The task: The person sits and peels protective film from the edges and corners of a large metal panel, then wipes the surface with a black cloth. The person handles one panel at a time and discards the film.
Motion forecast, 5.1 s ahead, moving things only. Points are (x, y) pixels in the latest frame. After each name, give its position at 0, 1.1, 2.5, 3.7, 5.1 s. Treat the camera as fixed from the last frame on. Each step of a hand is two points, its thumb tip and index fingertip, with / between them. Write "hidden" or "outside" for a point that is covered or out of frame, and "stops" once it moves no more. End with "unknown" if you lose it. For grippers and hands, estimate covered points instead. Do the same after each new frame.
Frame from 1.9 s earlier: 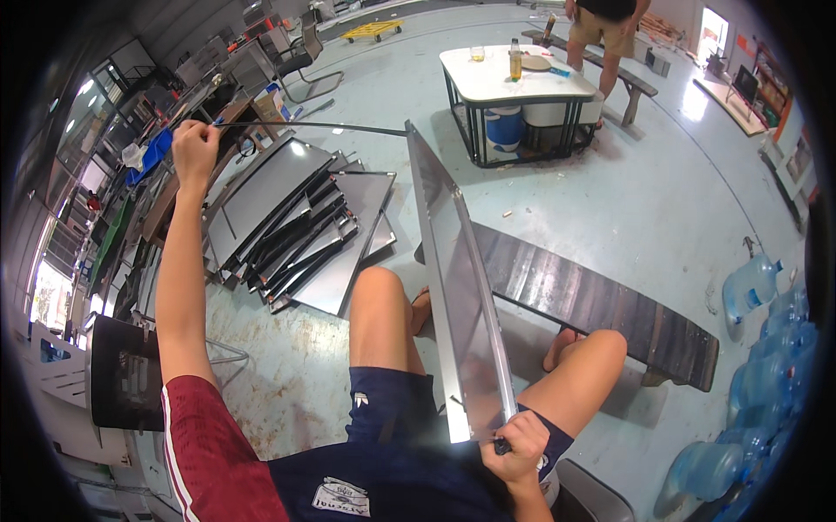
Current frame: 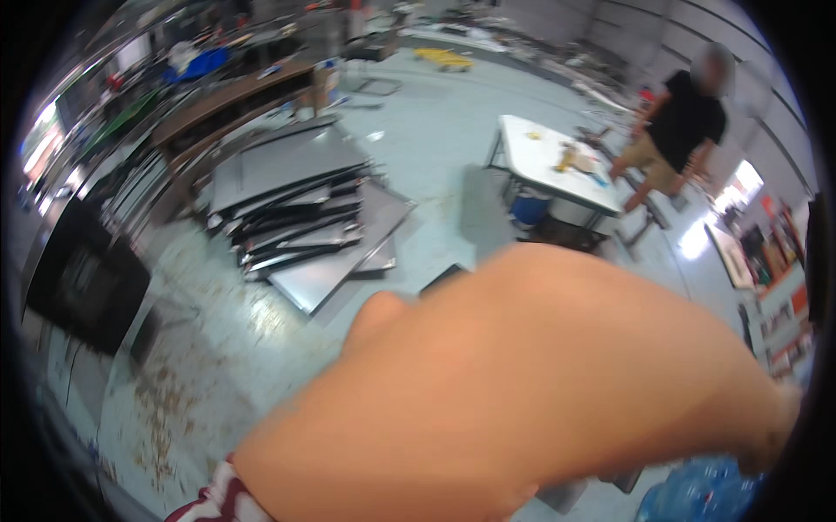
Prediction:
large metal panel: (451, 277) (440, 349) (445, 389) (458, 365) (467, 372)
crumpled black film wad: hidden (415, 477) (425, 484) (418, 486) (450, 486)
black film strip: hidden (332, 364) (326, 399) (349, 89) (175, 175)
right hand: (493, 462)/(500, 478) (406, 474)/(421, 473) (417, 476)/(426, 476) (413, 482)/(424, 484) (440, 483)/(452, 482)

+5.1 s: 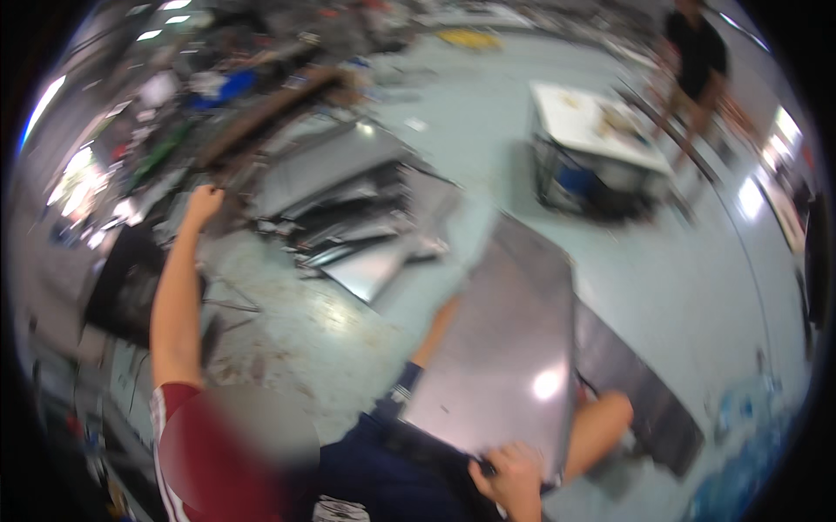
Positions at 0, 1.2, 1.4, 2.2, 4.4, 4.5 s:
large metal panel: (507, 346) (573, 351) (551, 350) (541, 357) (513, 361) (509, 362)
crumpled black film wad: (486, 466) (656, 497) (634, 491) (523, 446) (446, 454) (440, 459)
left hand: (224, 195)/(221, 200) (535, 340)/(530, 339) (531, 410)/(524, 396) (481, 467)/(465, 478) (440, 346)/(449, 338) (441, 347)/(451, 340)
right hand: (476, 463)/(488, 462) (656, 494)/(667, 476) (659, 499)/(670, 481) (529, 417)/(525, 404) (449, 428)/(474, 409) (450, 429)/(481, 407)

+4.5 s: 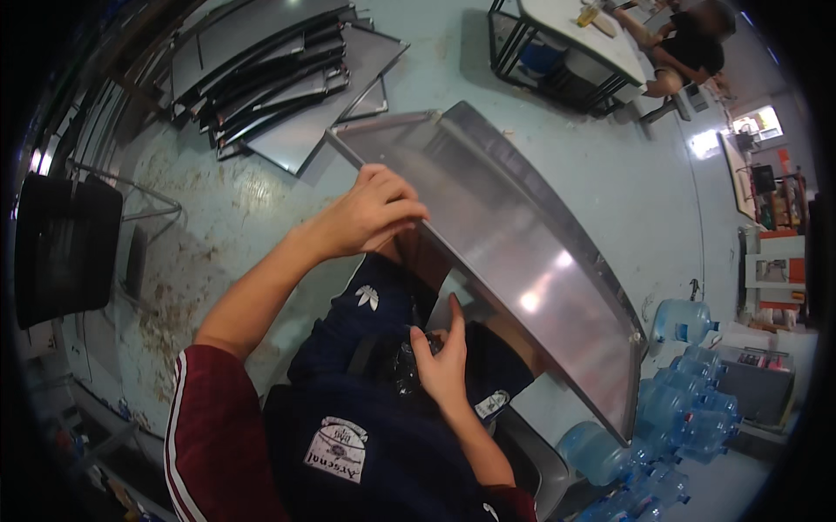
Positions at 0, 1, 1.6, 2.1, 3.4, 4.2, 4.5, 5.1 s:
large metal panel: (496, 248) (472, 235) (487, 239) (492, 246) (521, 254) (519, 268) (523, 277) (528, 289)
crumpled black film wad: (413, 363) (543, 342) (429, 335) (399, 342) (402, 345) (637, 499) outside hidden
left hand: (408, 226)/(422, 217) (435, 311)/(454, 274) (427, 299)/(430, 292) (318, 177)/(304, 178) (408, 194)/(400, 195) (474, 343)/(477, 337) (478, 346)/(484, 340) (477, 347)/(480, 344)
right hand: (420, 326)/(452, 297) (583, 305)/(572, 316) (430, 309)/(405, 282) (379, 325)/(382, 329) (381, 338)/(386, 332) (664, 494)/(659, 484) outside unknown

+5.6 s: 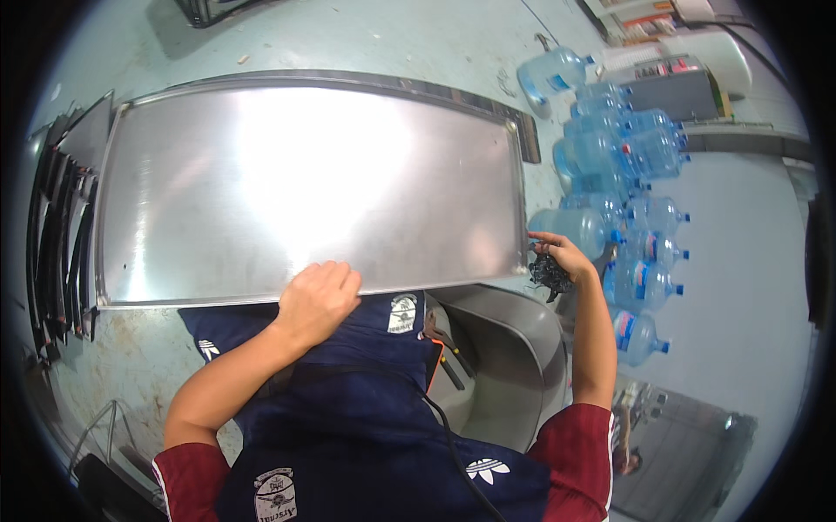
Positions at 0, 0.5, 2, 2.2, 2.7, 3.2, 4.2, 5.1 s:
large metal panel: (313, 193) (342, 122) (258, 124) (266, 120) (270, 127) (284, 149) (306, 172) (290, 156)
crumpled black film wad: (549, 273) (570, 261) (488, 193) (499, 190) (487, 227) (459, 280) (530, 315) (379, 279)
left hand: (358, 301)/(347, 288) (296, 133)/(229, 130) (178, 159)/(147, 113) (178, 158)/(156, 131) (169, 224)/(158, 216) (374, 359)/(390, 344) (315, 309)/(298, 294) (336, 287)/(321, 258)
right hand: (540, 252)/(530, 234) (562, 230)/(578, 191) (482, 129)/(503, 107) (492, 128)/(512, 109) (478, 175)/(496, 149) (441, 245)/(452, 221) (596, 275)/(573, 275) (359, 210)/(347, 232)

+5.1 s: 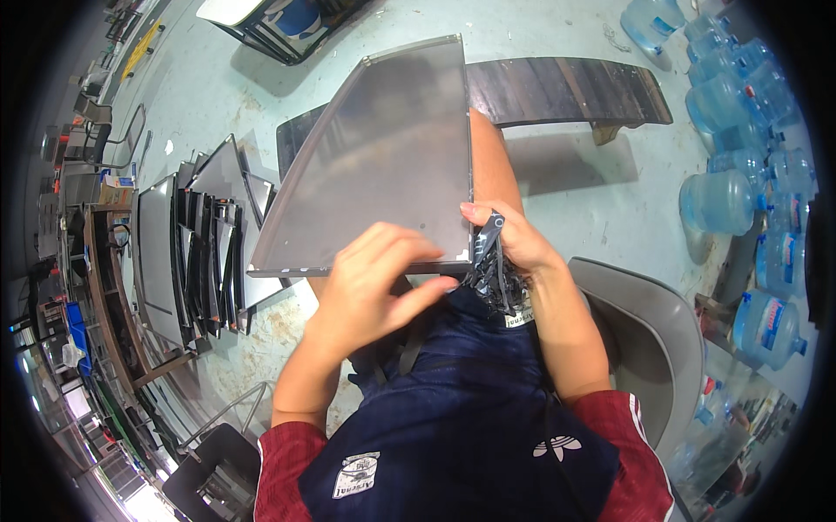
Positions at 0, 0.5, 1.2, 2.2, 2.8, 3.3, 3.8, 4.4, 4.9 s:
left hand: (445, 282)/(426, 257) (457, 259)/(448, 256) (464, 264)/(449, 261) (456, 262)/(451, 258) (461, 272)/(447, 268) (458, 272)/(443, 269) stops
right hand: (465, 207)/(460, 228) (461, 206)/(471, 233) (462, 207)/(464, 234) (463, 210)/(456, 238) (462, 213)/(452, 240) (463, 212)/(453, 238) (461, 213)/(453, 239) (459, 219)/(452, 245) (459, 224)/(456, 246)

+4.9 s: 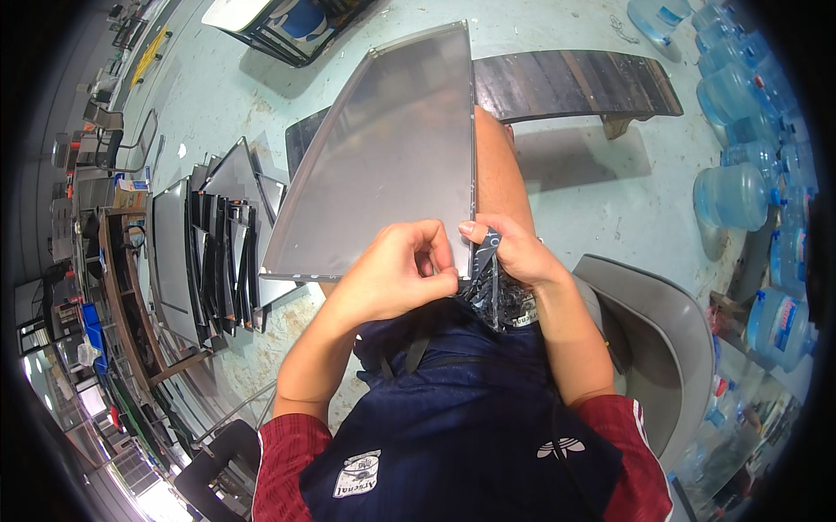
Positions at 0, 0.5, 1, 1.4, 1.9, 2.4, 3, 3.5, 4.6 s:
large metal panel: (392, 161) (392, 161) (389, 161) (386, 167) (389, 174) (375, 175) (317, 178) (301, 156) (307, 152)
crumpled black film wad: (494, 287) (496, 287) (495, 289) (499, 285) (514, 281) (500, 284) (407, 309) (330, 250) (358, 246)
left hand: (453, 275)/(439, 270) (452, 279)/(452, 262) (449, 279)/(444, 275) (352, 238)/(356, 241) (180, 226)/(183, 228) (291, 271)/(283, 262) (300, 298)/(264, 283) (305, 232)/(259, 222) (323, 231)/(277, 218)
right hand: (459, 223)/(458, 245) (462, 220)/(461, 246) (460, 219)/(461, 245) (470, 221)/(462, 234) (487, 219)/(481, 224) (472, 216)/(473, 232) (388, 298)/(374, 285) (302, 231)/(285, 209) (340, 221)/(328, 210)

